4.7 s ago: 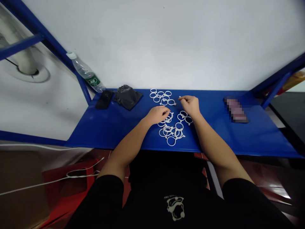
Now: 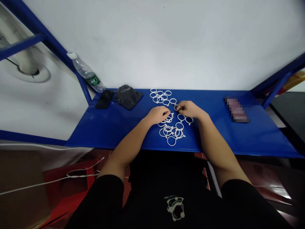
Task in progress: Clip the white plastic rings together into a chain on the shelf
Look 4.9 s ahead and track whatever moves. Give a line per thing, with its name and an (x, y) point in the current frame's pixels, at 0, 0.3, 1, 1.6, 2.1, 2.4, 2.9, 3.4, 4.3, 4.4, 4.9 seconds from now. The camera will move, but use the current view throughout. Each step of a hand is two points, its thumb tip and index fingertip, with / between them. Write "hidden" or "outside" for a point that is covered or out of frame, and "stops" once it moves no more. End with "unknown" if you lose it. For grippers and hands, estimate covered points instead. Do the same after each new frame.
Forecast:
white plastic ring: (177, 107) (177, 102) (169, 99) stops
white plastic ring: hidden hidden hidden (166, 108) (170, 104) (175, 104) stops
white plastic ring: hidden hidden hidden hidden hidden hidden (163, 109) (160, 102) (164, 105) (165, 105) (168, 105)
left hand: (168, 113)/(170, 114) (168, 113)/(170, 114) (168, 113)/(170, 114) (164, 105)/(166, 104) (169, 110)/(169, 104) (166, 109)/(168, 103) (164, 112)/(167, 105) (161, 104)/(161, 99) (168, 107)/(167, 101) (168, 105)/(167, 103) (168, 101)/(166, 111)
right hand: (180, 111)/(176, 111) (179, 106)/(175, 103) (174, 106)/(170, 102) (169, 108)/(167, 104) (171, 104)/(170, 103) (175, 102)/(174, 100) (177, 103)/(174, 102) (176, 102)/(173, 100) (169, 108)/(165, 106) stops

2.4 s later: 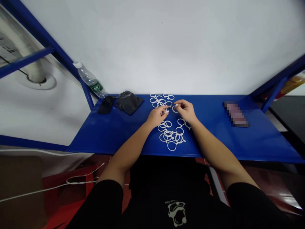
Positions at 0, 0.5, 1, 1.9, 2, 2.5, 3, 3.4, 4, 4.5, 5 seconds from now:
white plastic ring: hidden (163, 113) (160, 107) (164, 110) (165, 110) (168, 110) (170, 112) (178, 100) (182, 102) stops
left hand: (166, 113)/(169, 108) (165, 117)/(167, 110) (162, 109)/(162, 104) (168, 112)/(167, 106) (168, 109)/(167, 107) (167, 106)/(166, 116) (169, 109)/(168, 119) (170, 118)/(169, 109) (168, 114)/(166, 117) (168, 112)/(170, 112) (168, 112)/(168, 108)
right hand: (175, 107)/(174, 105) (177, 108)/(174, 107) (176, 107)/(173, 104) (169, 112)/(165, 111) (168, 112)/(165, 111) (169, 112)/(163, 112) (172, 113)/(168, 116) (180, 106)/(176, 102) (172, 110)/(170, 107) (169, 110)/(166, 105) (172, 108)/(169, 110)

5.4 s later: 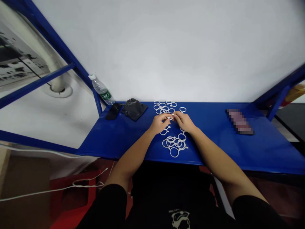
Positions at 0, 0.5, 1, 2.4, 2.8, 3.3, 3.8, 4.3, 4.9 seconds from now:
white plastic ring: (170, 117) (170, 115) (178, 115) (176, 109) (176, 109) (176, 109) hidden hidden hidden
white plastic ring: (165, 127) (165, 127) (166, 126) (171, 119) (169, 120) (168, 120) (176, 114) hidden hidden
white plastic ring: (163, 132) (163, 132) (163, 132) (163, 132) (163, 132) (163, 132) (163, 132) (169, 125) (171, 121)
left hand: (169, 119)/(172, 116) (164, 114)/(167, 111) (171, 128)/(171, 124) (168, 120)/(171, 118) (166, 119)/(171, 118) (163, 118)/(169, 118) (165, 123)/(168, 119) (167, 122)/(168, 122) (167, 119)/(168, 120)
right hand: (173, 115)/(171, 117) (174, 115)/(172, 115) (180, 113)/(178, 111) (173, 116)/(172, 118) (171, 118)/(171, 120) (169, 121)/(170, 122) (175, 117)/(175, 117) (168, 122)/(168, 122) (173, 120)/(169, 120)

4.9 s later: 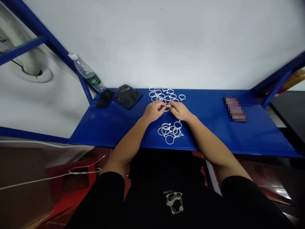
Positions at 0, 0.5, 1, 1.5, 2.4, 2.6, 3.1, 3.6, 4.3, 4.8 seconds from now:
white plastic ring: (167, 108) (169, 108) (173, 104) hidden hidden hidden hidden hidden hidden hidden
white plastic ring: (180, 116) (180, 116) (180, 116) (176, 112) (170, 106) (174, 103) (183, 98) (183, 97) (183, 99) (183, 100)
white plastic ring: hidden hidden (166, 126) (166, 126) (166, 126) (166, 126) (166, 126) (165, 118) (165, 112) (166, 110)
left hand: (163, 106)/(165, 108) (166, 108)/(167, 107) (163, 110)/(164, 107) (160, 108)/(161, 103) (167, 109)/(169, 107) (169, 112)/(169, 109) (173, 123)/(173, 116) (169, 120)/(168, 116) (168, 110)/(169, 107) (165, 107)/(170, 104)
right hand: (169, 107)/(166, 108) (172, 107)/(169, 109) (177, 109)/(174, 107) (174, 110)/(170, 109) (170, 107)/(168, 106) (174, 101)/(172, 101) (188, 96)/(183, 98) (186, 95)/(181, 92) (184, 101)/(180, 97) (182, 101)/(179, 99)

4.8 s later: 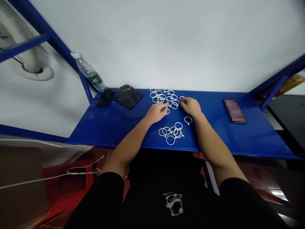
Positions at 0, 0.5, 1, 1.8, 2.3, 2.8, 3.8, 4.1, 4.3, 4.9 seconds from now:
white plastic ring: (166, 111) (166, 107) (164, 105) (150, 98) stops
white plastic ring: (188, 120) (188, 120) (188, 120) (182, 110) (183, 108) (182, 104) stops
white plastic ring: hidden hidden hidden hidden hidden (173, 130) (170, 118) stops
white plastic ring: hidden hidden hidden hidden hidden (166, 130) (165, 122) stops
left hand: (166, 108)/(170, 106) (166, 108)/(170, 107) (164, 107)/(168, 105) (147, 99)/(152, 100) (149, 101)/(152, 100) (168, 120)/(169, 114) (172, 116)/(171, 113) (168, 112)/(167, 108) (162, 106)/(162, 104) (116, 94)/(104, 92)
right hand: (183, 103)/(179, 100) (180, 104)/(179, 100) (179, 119)/(184, 116) (181, 115)/(180, 113) (183, 113)/(180, 109) (182, 104)/(178, 105) (183, 102)/(177, 103) (183, 102)/(177, 103) (182, 105)/(177, 102) (171, 123)/(172, 117)

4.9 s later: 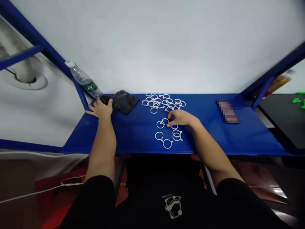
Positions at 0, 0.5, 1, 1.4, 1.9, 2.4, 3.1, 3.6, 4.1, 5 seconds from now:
white plastic ring: (174, 126) (174, 127) (174, 126) (174, 125) (176, 123) (173, 112) (166, 116) (166, 115) (165, 114) (163, 114)
left hand: (112, 100)/(100, 98) (110, 103)/(97, 102) (110, 105)/(102, 105) (110, 105)/(103, 106) (109, 98)/(102, 96) (169, 108)/(172, 101) (168, 110)/(167, 111) (168, 110)/(167, 111) (168, 111)/(168, 112) (158, 107)/(158, 107)
right hand: (168, 127)/(169, 120) (169, 126)/(170, 122) (169, 123)/(170, 121) (169, 123)/(170, 120) (173, 122)/(171, 121) (170, 111)/(170, 109) (169, 111)/(169, 110) (170, 111)/(168, 111) (170, 111)/(169, 112) (167, 114)/(165, 113)

